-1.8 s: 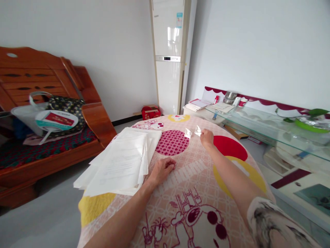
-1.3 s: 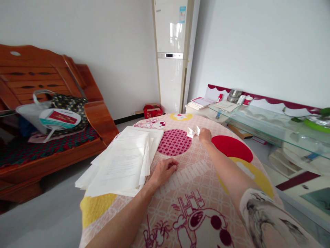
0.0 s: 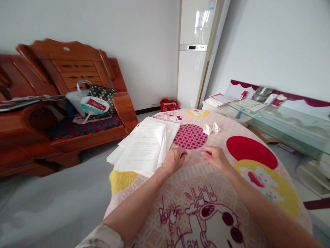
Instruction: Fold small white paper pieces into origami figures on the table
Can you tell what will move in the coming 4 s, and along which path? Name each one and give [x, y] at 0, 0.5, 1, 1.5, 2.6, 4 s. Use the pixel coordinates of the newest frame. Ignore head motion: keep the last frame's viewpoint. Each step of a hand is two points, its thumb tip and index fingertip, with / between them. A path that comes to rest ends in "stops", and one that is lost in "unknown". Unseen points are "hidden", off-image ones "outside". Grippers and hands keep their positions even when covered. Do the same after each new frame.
white printed paper sheet: [143, 147] [144, 145] [144, 148] [146, 150] [200, 162] [195, 157]
left hand: [183, 154]/[187, 156] [160, 148]/[158, 142] [152, 173]/[161, 152] [150, 160]/[153, 156] [190, 175]/[187, 176] [182, 157]/[182, 152]
right hand: [204, 152]/[203, 157] [202, 166]/[203, 172] [202, 166]/[203, 172] [202, 166]/[203, 171] [221, 170]/[222, 175] [211, 157]/[206, 154]

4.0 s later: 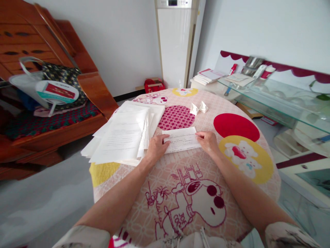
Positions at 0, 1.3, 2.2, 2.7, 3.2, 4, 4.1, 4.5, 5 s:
left hand: [168, 141]/[169, 136] [169, 141]/[168, 139] [178, 150]/[184, 145] [178, 150]/[184, 145] [178, 150]/[184, 144] [179, 150]/[184, 144] [179, 150]/[184, 144] [179, 150]/[184, 145] [174, 155]/[176, 160]
right hand: [197, 137]/[193, 136] [198, 137]/[193, 137] [199, 136]/[196, 136] [188, 147]/[185, 150] [190, 149]/[188, 150] [188, 150]/[187, 151] [190, 150]/[190, 151] [201, 140]/[197, 140] [193, 145]/[187, 141]

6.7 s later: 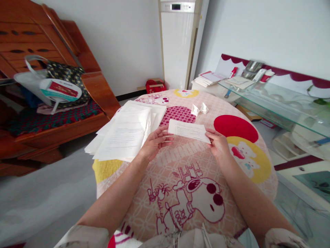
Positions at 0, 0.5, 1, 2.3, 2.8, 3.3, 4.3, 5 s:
white printed paper sheet: [188, 131] [187, 138] [185, 135] [183, 134] [173, 182] [174, 181] [179, 179] [179, 182]
left hand: [169, 138]/[170, 127] [172, 139]/[170, 127] [175, 142]/[170, 125] [164, 130]/[161, 135] [179, 143]/[176, 144] [184, 149]/[181, 150] [180, 152]/[175, 153] [181, 152]/[179, 154]
right hand: [205, 134]/[206, 130] [199, 138]/[200, 128] [200, 136]/[200, 137] [202, 140]/[198, 137] [197, 133]/[191, 129] [191, 142]/[198, 150] [185, 151]/[184, 152] [184, 153]/[186, 155]

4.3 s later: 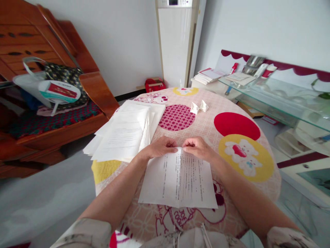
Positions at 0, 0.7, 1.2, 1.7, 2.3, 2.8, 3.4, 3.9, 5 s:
white printed paper sheet: [179, 179] [179, 182] [179, 182] [183, 169] [193, 158] [193, 159] [194, 158] [195, 158] [209, 141]
left hand: [179, 152]/[174, 152] [181, 151]/[179, 153] [181, 150]/[178, 152] [177, 143]/[180, 141] [186, 153]/[183, 139] [186, 153]/[182, 139] [186, 153]/[183, 139] [186, 153]/[182, 139] [189, 158]/[187, 142]
right hand: [184, 150]/[184, 152] [183, 152]/[185, 154] [183, 151]/[185, 154] [199, 147]/[203, 147] [207, 133]/[214, 139] [207, 134]/[215, 140] [209, 144]/[211, 146] [210, 144]/[213, 145] [216, 134]/[217, 138]

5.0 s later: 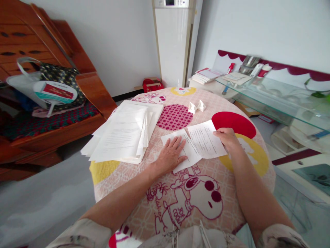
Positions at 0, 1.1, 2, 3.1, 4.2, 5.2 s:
white printed paper sheet: [206, 140] [207, 141] [211, 135] [202, 135] [185, 136] [184, 142]
white half sheet with a few printed lines: [183, 150] [184, 150] [182, 150] [133, 132] stops
left hand: [187, 157]/[185, 141] [187, 156]/[185, 142] [174, 142]/[170, 129] [122, 123]/[124, 120] [178, 143]/[181, 140] [173, 143]/[169, 128]
right hand: [213, 133]/[214, 137] [216, 141]/[215, 138] [218, 136]/[219, 132] [210, 137]/[212, 135] [204, 142]/[199, 136] [195, 141]/[194, 134]

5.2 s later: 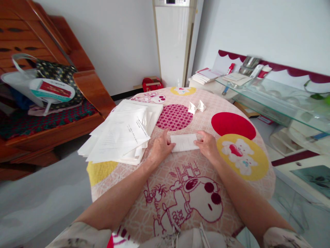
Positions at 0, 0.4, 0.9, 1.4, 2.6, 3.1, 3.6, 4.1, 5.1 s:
left hand: [172, 144]/[168, 129] [172, 144]/[167, 128] [172, 144]/[167, 128] [172, 144]/[166, 128] [171, 144]/[182, 138] [179, 148]/[187, 147] [180, 148]/[188, 148] [180, 149]/[188, 147] [180, 150]/[185, 152]
right hand: [195, 142]/[194, 134] [195, 141]/[195, 142] [196, 140]/[195, 142] [196, 140]/[195, 142] [195, 140]/[194, 141] [198, 138]/[197, 141] [191, 145]/[188, 147] [190, 149]/[188, 151] [189, 147]/[188, 149]

